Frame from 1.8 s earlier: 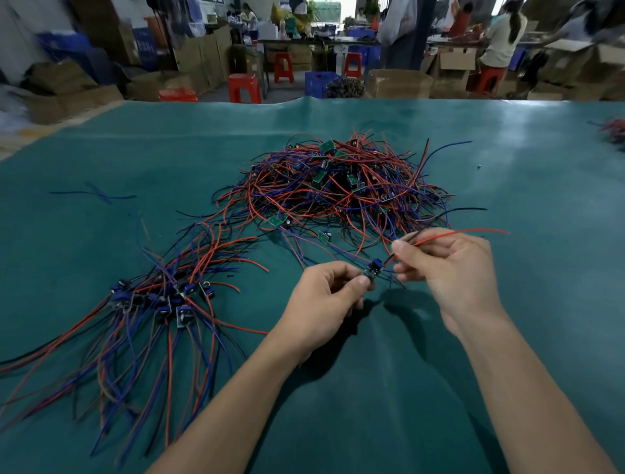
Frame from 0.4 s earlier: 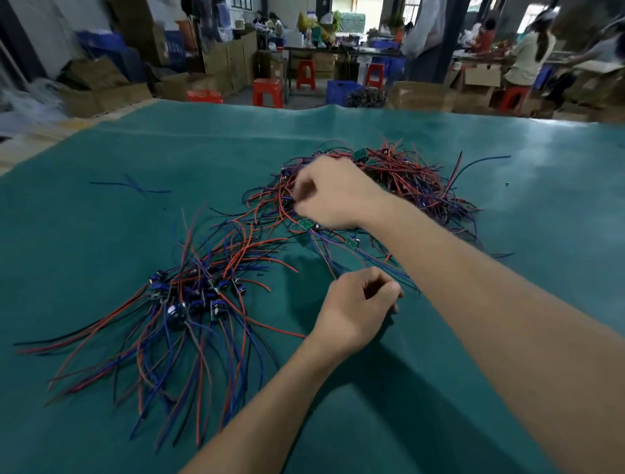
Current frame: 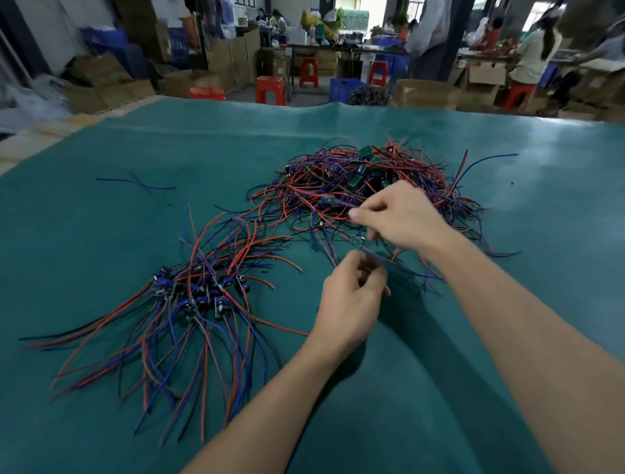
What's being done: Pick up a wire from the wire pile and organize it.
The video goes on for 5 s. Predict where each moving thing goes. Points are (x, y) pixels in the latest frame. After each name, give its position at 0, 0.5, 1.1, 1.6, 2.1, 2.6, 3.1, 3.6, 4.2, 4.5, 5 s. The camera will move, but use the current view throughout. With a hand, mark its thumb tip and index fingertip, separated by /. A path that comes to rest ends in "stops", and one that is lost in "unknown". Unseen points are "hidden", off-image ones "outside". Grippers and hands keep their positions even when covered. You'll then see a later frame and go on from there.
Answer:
small circuit board with colored wires: (357, 241) (364, 255) (416, 273) (429, 287) (425, 265) (244, 202) (206, 291) hidden hidden hidden hidden
small circuit board with colored wires: (359, 239) (359, 239) (359, 239) (359, 239) (359, 239) (359, 239) (356, 236) (382, 275) (415, 270) (422, 273) (396, 254)
left hand: (381, 272)/(384, 277) (375, 259)/(391, 280) (408, 283)/(415, 317) (421, 293)/(413, 327) (401, 286)/(415, 314) (405, 295)/(424, 326) (400, 294)/(407, 302) (378, 266)/(387, 276) (396, 284)/(409, 295) (400, 286)/(414, 299) (384, 271)/(396, 277)
right hand: (350, 209)/(359, 231) (372, 296)/(383, 328) (430, 264)/(426, 260) (555, 238)/(557, 249) (424, 250)/(423, 264) (297, 147)/(311, 171) (352, 237)/(358, 223) (378, 288)/(380, 269) (417, 249)/(417, 260) (470, 234)/(471, 243) (419, 245)/(414, 259)

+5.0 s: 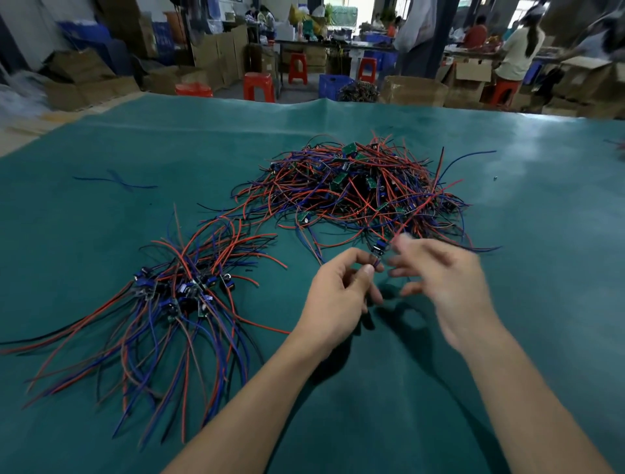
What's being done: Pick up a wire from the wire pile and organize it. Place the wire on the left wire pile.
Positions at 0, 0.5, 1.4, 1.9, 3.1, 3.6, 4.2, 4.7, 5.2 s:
small circuit board with colored wires: (378, 249) (377, 117) hidden hidden hidden hidden hidden hidden hidden
small circuit board with colored wires: hidden hidden (427, 217) (383, 266) (384, 263) (450, 114) hidden hidden hidden
small circuit board with red and black wires: hidden hidden (404, 211) (404, 211) (404, 211) (404, 211) (404, 210) (407, 206) (391, 254)
left hand: (367, 267)/(379, 273) (389, 285)/(399, 298) (371, 272)/(381, 284) (378, 263)/(381, 290) (378, 273)/(383, 283) (387, 281)/(396, 295) (375, 288)/(388, 287) (373, 284)/(385, 285) (369, 250)/(373, 274)
right hand: (401, 241)/(396, 254) (370, 111)/(360, 134) (434, 200)/(431, 191) (386, 286)/(374, 293) (466, 238)/(455, 253) (420, 119)/(418, 119) (401, 222)/(406, 207) (400, 210)/(404, 198) (397, 257)/(378, 246)

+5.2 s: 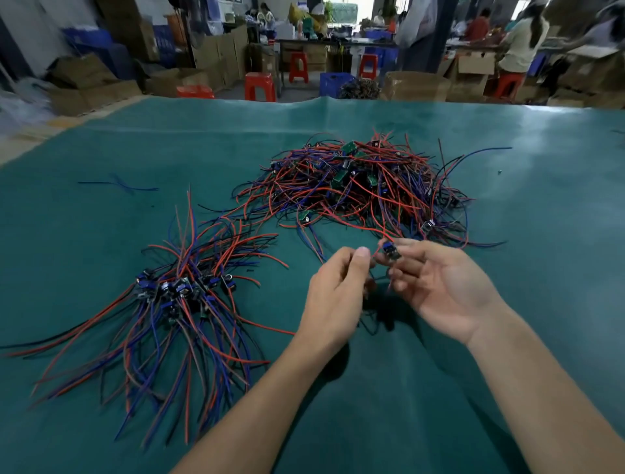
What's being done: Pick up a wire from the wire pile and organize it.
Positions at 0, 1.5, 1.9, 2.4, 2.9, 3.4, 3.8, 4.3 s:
small circuit board with red and black wires: (391, 251) (385, 253) (604, 184) (606, 281) stops
small circuit board with colored wires: (428, 226) (428, 226) (428, 226) (431, 227) (385, 259) (385, 268) (399, 272) (381, 253)
left hand: (370, 247)/(375, 272) (382, 272)/(390, 287) (389, 290)/(397, 298) (364, 283)/(372, 276) (363, 250)/(379, 271) (373, 263)/(392, 285) (385, 281)/(402, 292) (377, 265)/(391, 277)
right hand: (398, 254)/(379, 243) (379, 257)/(384, 249) (599, 167)/(604, 164) (413, 240)/(430, 248) (386, 268)/(389, 274) (382, 252)/(377, 257) (426, 231)/(424, 248) (376, 255)/(374, 265)

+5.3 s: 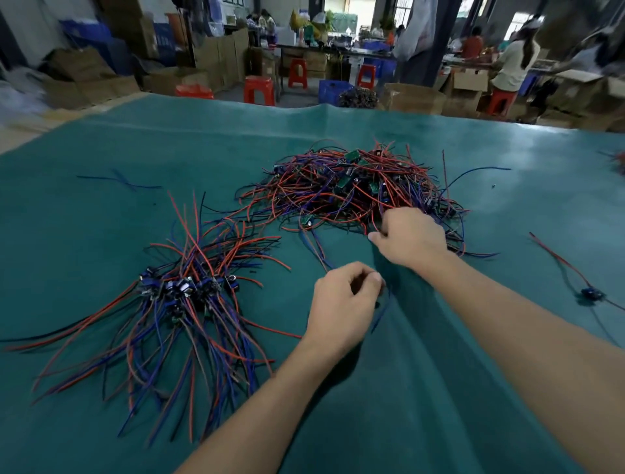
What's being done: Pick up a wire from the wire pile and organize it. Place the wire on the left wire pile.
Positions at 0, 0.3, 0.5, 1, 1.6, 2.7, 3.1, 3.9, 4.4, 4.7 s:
small circuit board with colored wires: (381, 225) (386, 216) (369, 240) (385, 260) (398, 261) (384, 260) (386, 263) (400, 278) (404, 246) (430, 142)
left hand: (373, 274)/(379, 289) (365, 271)/(374, 277) (355, 254)/(370, 271) (374, 280)/(386, 285) (382, 278)/(396, 285) (367, 275)/(383, 270) (377, 267)/(384, 272) (389, 280)/(397, 287) (385, 274)/(393, 285) (393, 275)/(405, 283)
right hand: (374, 231)/(390, 233) (389, 219)/(396, 232) (390, 247)/(397, 258) (396, 250)/(391, 262) (404, 252)/(390, 244) (416, 262)/(393, 264) (400, 268)/(387, 249) (481, 245)/(482, 248) (394, 249)/(390, 254) (413, 139)/(404, 154)

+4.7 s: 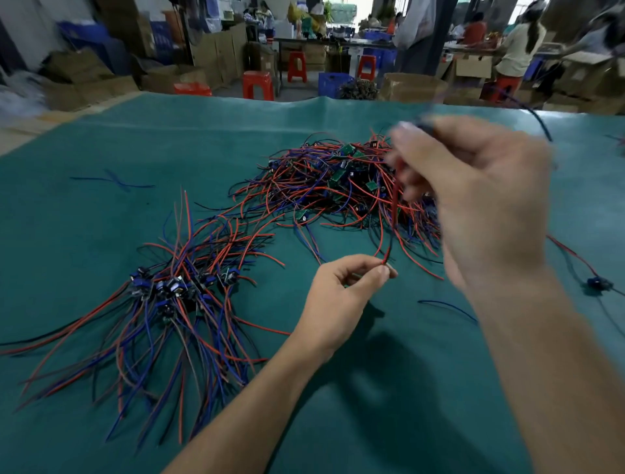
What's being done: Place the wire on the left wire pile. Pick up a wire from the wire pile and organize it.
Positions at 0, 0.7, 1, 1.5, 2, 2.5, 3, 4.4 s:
small circuit board with colored wires: (420, 128) (127, 313) stops
small circuit board with colored wires: hidden (364, 212) (367, 248) (372, 263) (393, 273) (383, 263) (414, 250) (200, 311)
left hand: (388, 269)/(400, 277) (374, 278)/(380, 267) (344, 247)/(367, 265) (373, 273)/(370, 260) (396, 288)/(393, 290) (386, 278)/(384, 284) (393, 281)/(398, 291) (357, 253)/(372, 271)
right hand: (399, 125)/(390, 141) (366, 224)/(367, 225) (394, 247)/(383, 253) (383, 261)/(390, 275) (392, 253)/(395, 257) (481, 229)/(470, 240) (409, 227)/(417, 227) (377, 269)/(368, 257)

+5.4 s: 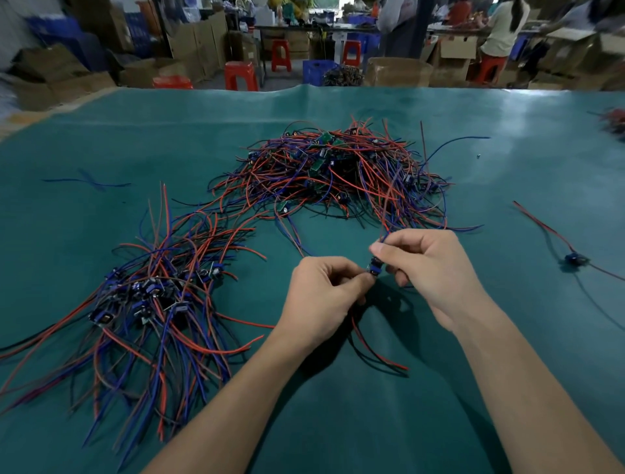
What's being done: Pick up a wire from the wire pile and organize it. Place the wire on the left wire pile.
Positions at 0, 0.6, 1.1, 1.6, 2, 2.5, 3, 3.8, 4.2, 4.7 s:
small circuit board with colored wires: (376, 265) (360, 248) (427, 167) (179, 269) stops
small circuit board with colored wires: hidden hidden hidden hidden (374, 210) (343, 233) (350, 237) (376, 256) (363, 248) (417, 195)
left hand: (370, 277)/(370, 289) (352, 259)/(357, 269) (380, 270)/(382, 280) (373, 276)/(378, 277) (366, 274)/(374, 273) (336, 242)/(355, 255) (347, 256)/(350, 260) (368, 263)/(380, 286) (354, 258)/(369, 277) (376, 270)/(387, 288)
right hand: (370, 247)/(374, 255) (461, 217)/(452, 224) (417, 162)/(425, 157) (266, 180)/(282, 189) (372, 204)/(380, 211) (352, 271)/(362, 281) (356, 270)/(365, 275) (382, 245)/(377, 254) (492, 227)/(493, 230) (411, 187)/(414, 193)

